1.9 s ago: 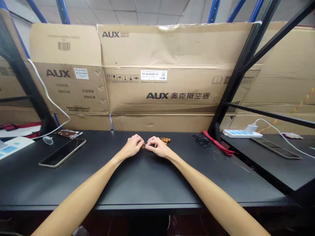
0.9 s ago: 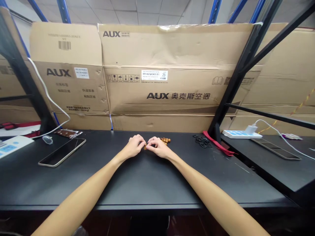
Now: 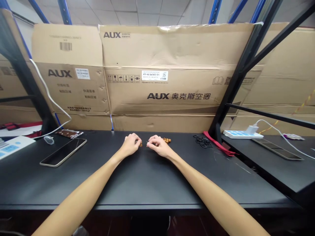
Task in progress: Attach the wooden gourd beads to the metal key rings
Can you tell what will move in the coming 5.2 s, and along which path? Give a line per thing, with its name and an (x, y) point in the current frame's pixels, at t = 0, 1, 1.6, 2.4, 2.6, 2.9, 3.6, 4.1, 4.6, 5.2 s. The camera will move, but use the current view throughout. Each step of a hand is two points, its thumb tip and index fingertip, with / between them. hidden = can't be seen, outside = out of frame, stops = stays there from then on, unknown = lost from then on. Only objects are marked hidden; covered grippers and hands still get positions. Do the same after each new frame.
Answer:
wooden gourd bead charm: (141, 144) (143, 148) (152, 148) (159, 140) (158, 139) (161, 139) stops
metal key ring: (147, 144) (137, 142) (135, 143) hidden hidden hidden (132, 141) stops
left hand: (141, 141)/(141, 145) (137, 141)/(136, 142) (140, 146)/(141, 140) (135, 141)/(136, 140) (135, 141)/(136, 140) (134, 141)/(135, 140) (149, 149)/(149, 144) (150, 153)/(148, 143) stops
right hand: (147, 145)/(148, 148) (144, 152)/(141, 145) (148, 148)/(149, 141) (157, 143)/(158, 138) (160, 141)/(160, 140) (163, 140)/(163, 141) (151, 148)/(147, 143) stops

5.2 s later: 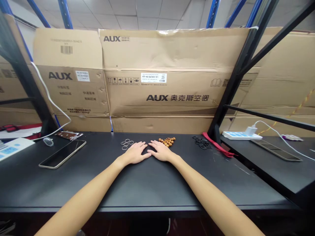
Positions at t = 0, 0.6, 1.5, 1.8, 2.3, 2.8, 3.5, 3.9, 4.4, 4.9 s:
wooden gourd bead charm: (162, 141) (162, 141) (162, 141) (161, 139) (154, 144) (153, 145) (152, 143) (152, 147) (150, 148) (148, 148)
metal key ring: (131, 142) (131, 142) (131, 142) (132, 142) (147, 146) (147, 149) (147, 149) (147, 148) (146, 146) (146, 145)
left hand: (150, 154)/(148, 145) (150, 154)/(148, 145) (150, 152)/(147, 146) (147, 149)/(140, 144) (149, 152)/(148, 146) (146, 150)/(145, 151) (148, 149)/(146, 152) (146, 148)/(146, 150) (145, 145)/(145, 150) (146, 145)/(146, 150)
right hand: (149, 151)/(148, 144) (149, 151)/(148, 144) (149, 149)/(149, 147) (160, 142)/(159, 141) (155, 146)/(152, 145) (157, 147)/(151, 142) (157, 141)/(152, 139) (155, 146)/(150, 144) (153, 147)/(150, 145) (149, 146)/(150, 145)

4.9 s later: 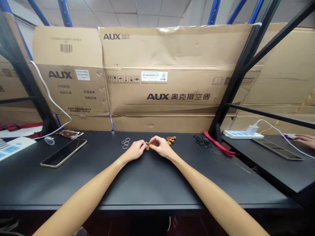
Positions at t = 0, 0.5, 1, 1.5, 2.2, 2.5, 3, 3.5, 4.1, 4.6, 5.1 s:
wooden gourd bead charm: (148, 147) (149, 146) (150, 147) (150, 147) (150, 146) (150, 145) (150, 146) (150, 145) (150, 147) (149, 146) (149, 133)
metal key ring: (146, 144) (147, 144) (148, 147) (148, 147) (148, 145) (147, 145) (148, 145) (148, 145) (148, 144) (146, 145) (146, 133)

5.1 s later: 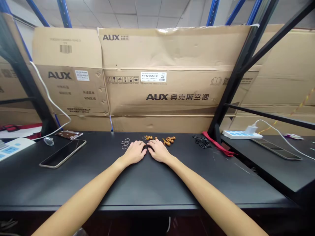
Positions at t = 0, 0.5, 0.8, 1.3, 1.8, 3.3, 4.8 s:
wooden gourd bead charm: hidden hidden hidden (161, 139) (161, 139) (153, 145) (149, 145)
metal key ring: (125, 147) (125, 147) (125, 147) (125, 147) (124, 148) hidden (146, 146)
right hand: (149, 148)/(147, 146) (152, 146)/(154, 144) (151, 147)/(152, 143) (149, 149)/(146, 145) (149, 149)/(146, 145) (155, 148)/(153, 143) (151, 146)/(152, 148)

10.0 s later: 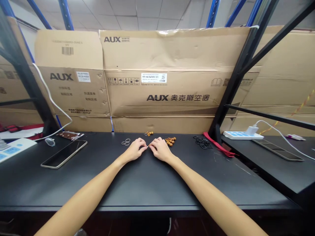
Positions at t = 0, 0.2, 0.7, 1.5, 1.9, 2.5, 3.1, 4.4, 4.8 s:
wooden gourd bead charm: hidden hidden hidden (149, 148) (148, 135) stops
metal key ring: (148, 146) (148, 147) (148, 147) (147, 148) (143, 135) stops
wooden gourd bead charm: (169, 143) (169, 143) (169, 143) (169, 143) (169, 143) (169, 143) (169, 143) (152, 146) (152, 147)
metal key ring: (127, 144) (127, 144) (127, 144) (127, 144) (127, 144) (127, 144) (127, 144) (144, 146) (145, 147)

